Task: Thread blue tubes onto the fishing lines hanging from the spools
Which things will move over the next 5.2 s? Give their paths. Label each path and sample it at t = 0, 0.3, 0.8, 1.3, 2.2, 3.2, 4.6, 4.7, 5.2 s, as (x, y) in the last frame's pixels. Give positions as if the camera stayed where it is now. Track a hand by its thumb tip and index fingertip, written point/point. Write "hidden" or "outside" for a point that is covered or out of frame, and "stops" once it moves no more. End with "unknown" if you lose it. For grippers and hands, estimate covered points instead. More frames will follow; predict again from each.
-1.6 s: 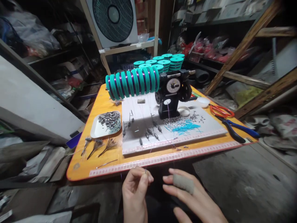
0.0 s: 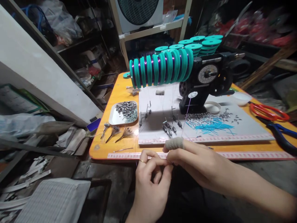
purple fishing line: (185, 124) (189, 121) (182, 131) (190, 121) (191, 137) (197, 138) (193, 126) (196, 122) (193, 125)
small blue tube: hidden hidden hidden hidden (186, 175) (199, 182) (184, 176) hidden hidden
left hand: (169, 164)/(171, 169) (168, 169)/(176, 167) (171, 165)/(171, 173) (171, 172)/(180, 172) (184, 179)/(184, 185) (196, 186)/(197, 193) (185, 177)/(181, 183) (176, 176)/(184, 179) (183, 175)/(180, 183)
right hand: (179, 157)/(169, 162) (173, 151)/(165, 153) (180, 171)/(177, 172) unknown

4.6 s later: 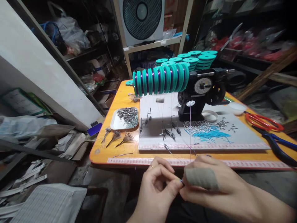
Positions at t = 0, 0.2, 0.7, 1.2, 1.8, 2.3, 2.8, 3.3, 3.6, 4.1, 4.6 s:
purple fishing line: (190, 133) (193, 129) (190, 132) (195, 128) (193, 135) (196, 129) (193, 135) (196, 128) (193, 129) (196, 136) (191, 136)
small blue tube: (182, 181) hidden hidden hidden hidden hidden hidden hidden hidden (192, 188) hidden
left hand: (182, 182)/(179, 188) (174, 182)/(181, 184) (181, 180)/(178, 188) (182, 185)/(186, 191) (189, 187)/(182, 194) (183, 187)/(190, 190) (188, 186)/(181, 194) (185, 192)/(194, 195) (185, 187)/(185, 195) (187, 190)/(187, 195) (187, 186)/(181, 195)
right hand: (183, 187)/(189, 193) (182, 170)/(179, 176) (192, 185)/(184, 190) (191, 177)/(190, 186) (199, 192)/(198, 202) unknown

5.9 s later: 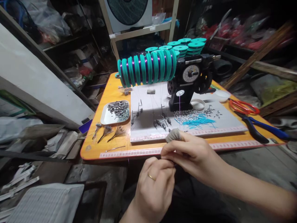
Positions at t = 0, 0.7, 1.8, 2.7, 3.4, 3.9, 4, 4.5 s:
purple fishing line: (180, 115) (181, 125) (182, 124) (175, 119) (177, 118) (177, 118) (177, 118) (177, 122)
small metal swivel: hidden hidden hidden (164, 160) (169, 163) (168, 160) (168, 160) (168, 163)
left hand: (168, 172)/(177, 174) (175, 172)/(170, 184) (181, 176)/(178, 180) (158, 158)/(156, 157) (159, 151)/(157, 148) (165, 165)/(160, 154) (165, 166)/(161, 155) (161, 161)/(164, 161)
right hand: (171, 152)/(166, 157) (179, 178)/(182, 182) (190, 175)/(181, 174) (172, 159)/(169, 161) (175, 161)/(175, 164) (174, 157)/(173, 162) (173, 158)/(173, 163) (171, 165)/(166, 162)

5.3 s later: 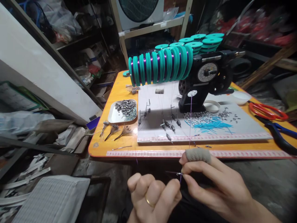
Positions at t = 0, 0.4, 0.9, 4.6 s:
small metal swivel: (179, 174) (183, 174) (188, 177) hidden
left hand: (170, 178)/(174, 180) (178, 185)/(182, 188) (171, 179)/(176, 185) unknown
right hand: (188, 171)/(186, 175) (191, 171)/(191, 174) (193, 173)/(194, 176) unknown

